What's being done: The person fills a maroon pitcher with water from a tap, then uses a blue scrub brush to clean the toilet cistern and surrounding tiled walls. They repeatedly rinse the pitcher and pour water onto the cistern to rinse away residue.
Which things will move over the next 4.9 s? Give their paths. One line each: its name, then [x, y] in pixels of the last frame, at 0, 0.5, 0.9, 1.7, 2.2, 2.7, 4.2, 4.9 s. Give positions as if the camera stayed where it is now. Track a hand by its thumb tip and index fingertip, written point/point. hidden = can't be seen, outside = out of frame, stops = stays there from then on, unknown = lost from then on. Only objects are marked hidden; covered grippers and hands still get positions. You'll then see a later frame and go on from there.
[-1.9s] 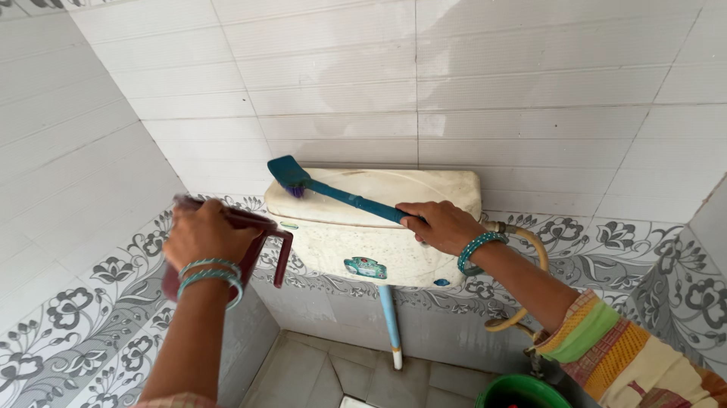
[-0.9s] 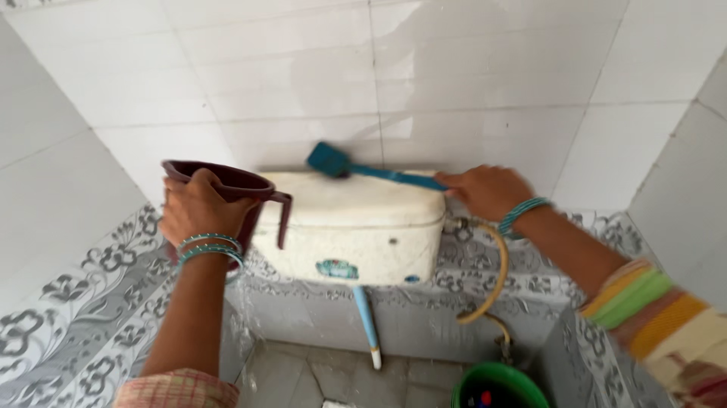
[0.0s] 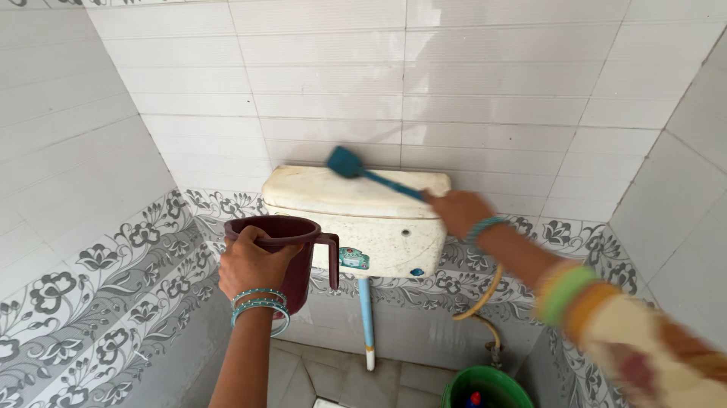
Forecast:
maroon plastic pitcher: [279, 258] [315, 264] [328, 285] [261, 283] [264, 246] [261, 234] [248, 236] [242, 243]
blue long-handled scrub brush: [392, 184] [442, 196] [502, 228] [362, 207] [308, 167] [338, 161] [311, 160] [332, 166]
left hand: [301, 246]/[269, 243] [337, 256]/[307, 250] [354, 277]/[320, 267] [283, 270]/[251, 267] [277, 235]/[252, 239] [273, 220]/[245, 225] [261, 223]/[234, 230] [257, 228]/[229, 236]
right hand: [439, 208]/[426, 190] [499, 239]/[493, 217] [552, 281]/[550, 264] [404, 243]/[403, 222] [347, 185]/[343, 171] [389, 173]/[380, 159] [357, 171]/[350, 162] [385, 175]/[377, 166]

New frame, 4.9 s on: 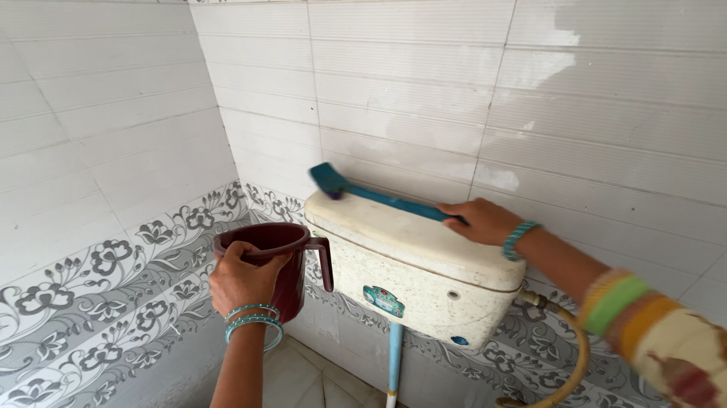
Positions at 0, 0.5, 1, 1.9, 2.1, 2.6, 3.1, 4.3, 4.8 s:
maroon plastic pitcher: [270, 266] [265, 269] [268, 273] [242, 310] [240, 314] [278, 328] [302, 344] [359, 361] [362, 360]
blue long-handled scrub brush: [389, 201] [372, 197] [359, 208] [370, 249] [356, 240] [387, 269] [472, 301] [616, 388] [520, 335]
left hand: [289, 254]/[260, 255] [285, 258]/[255, 258] [287, 262]/[256, 261] [265, 299]/[235, 297] [261, 304]/[233, 302] [299, 323]/[270, 314] [326, 338]/[296, 327] [386, 362]/[355, 344] [388, 359]/[357, 340]
right hand: [445, 225]/[440, 211] [429, 219]/[424, 208] [411, 234]/[405, 219] [435, 287]/[415, 258] [421, 281]/[404, 256] [471, 316]/[447, 283] [581, 375]/[549, 335] outside outside

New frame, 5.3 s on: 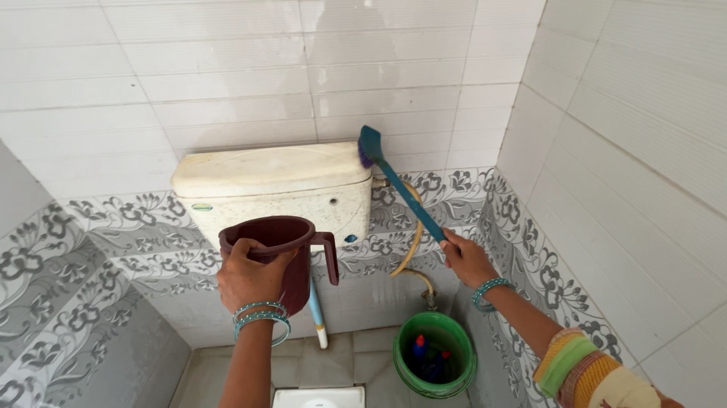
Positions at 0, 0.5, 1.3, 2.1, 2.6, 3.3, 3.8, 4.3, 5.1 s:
maroon plastic pitcher: [275, 261] [267, 256] [275, 248] [283, 252] [285, 258] [280, 253] [248, 257] [200, 245] [197, 234]
blue long-handled scrub brush: [404, 193] [395, 195] [387, 180] [395, 206] [385, 199] [374, 184] [362, 173] [263, 150] [254, 146]
left hand: [294, 250]/[267, 252] [286, 246]/[257, 247] [298, 243]/[270, 242] [303, 244]/[274, 243] [305, 248]/[276, 251] [301, 246]/[271, 249] [266, 245]/[236, 250] [216, 233]/[186, 242] [210, 222]/[182, 233]
right hand: [444, 244]/[444, 230] [429, 246]/[429, 232] [407, 223]/[403, 216] [403, 236]/[397, 239] [384, 219]/[382, 227] [388, 237]/[393, 220] [388, 212]/[390, 194] [319, 160]/[316, 149] [317, 152]/[308, 148]

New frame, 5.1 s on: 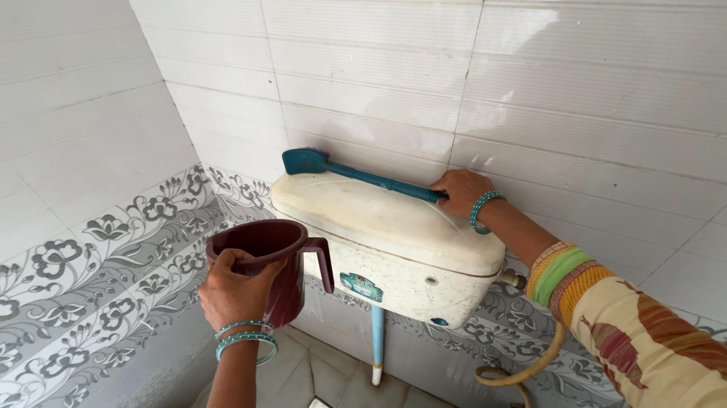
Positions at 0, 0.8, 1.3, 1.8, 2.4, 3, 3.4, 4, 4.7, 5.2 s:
maroon plastic pitcher: [267, 267] [133, 399] outside outside outside outside outside outside outside outside
blue long-handled scrub brush: [369, 178] [345, 192] [345, 192] hidden hidden hidden hidden hidden hidden hidden
left hand: [283, 259]/[253, 260] [152, 385]/[111, 396] outside outside unknown
right hand: [440, 203]/[432, 194] [259, 314]/[239, 284] outside outside outside outside outside outside outside outside

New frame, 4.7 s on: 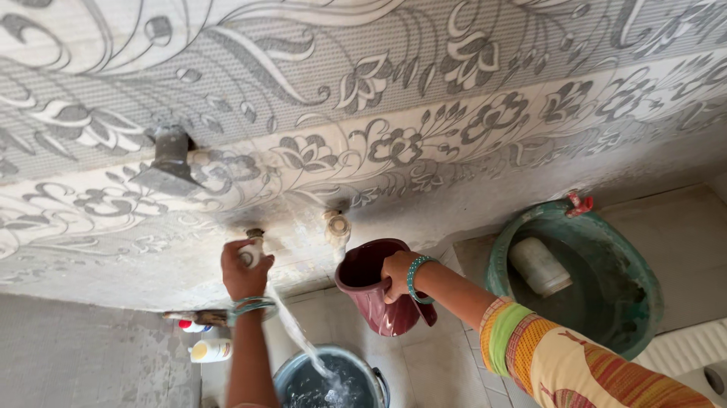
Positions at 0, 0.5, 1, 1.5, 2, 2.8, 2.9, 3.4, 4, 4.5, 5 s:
maroon plastic pitcher: [379, 286] [373, 318] [376, 323] [367, 333] [368, 404] [375, 366] [371, 365] [367, 365] [556, 331] outside outside
white tap knob: [249, 256] [252, 267] [271, 272] [304, 223] [304, 223] [304, 223] [304, 223] [304, 223] [304, 223] hidden hidden
left hand: [269, 258]/[249, 246] [273, 248]/[250, 262] [290, 291]/[283, 273] [296, 277]/[254, 256] [354, 387]/[351, 362] [371, 395]/[367, 382] [372, 397]/[366, 386] [377, 402]/[363, 386] [558, 373]/[532, 346] outside outside
right hand: [390, 305]/[387, 286] [386, 337]/[384, 320] [386, 344]/[384, 324] [373, 359]/[378, 347] [359, 401]/[381, 401] [394, 387]/[391, 384] [391, 389]/[389, 386] [384, 399]/[384, 392] [562, 373]/[573, 356] outside outside

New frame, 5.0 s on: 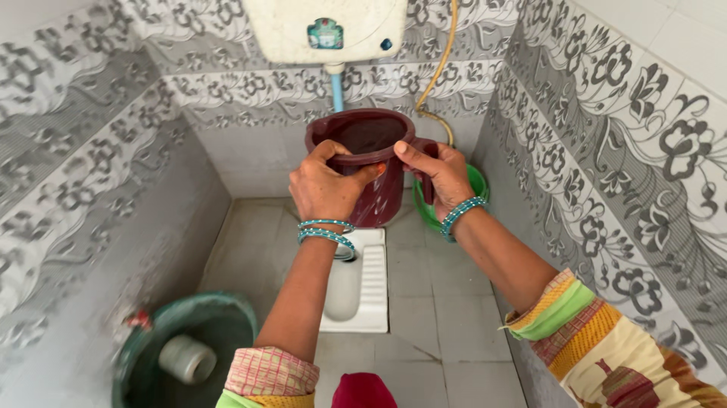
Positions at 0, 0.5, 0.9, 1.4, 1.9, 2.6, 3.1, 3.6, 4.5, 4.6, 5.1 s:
maroon plastic pitcher: [363, 164] [358, 35] outside outside outside outside outside outside outside outside outside
left hand: [381, 167]/[348, 157] [366, 39]/[343, 30] outside outside outside outside outside outside [292, 14]/[283, 14] [310, 21]/[302, 20] [340, 39]/[334, 40]
right hand: [401, 147]/[407, 151] [387, 23]/[395, 35] outside outside outside outside outside outside outside outside outside

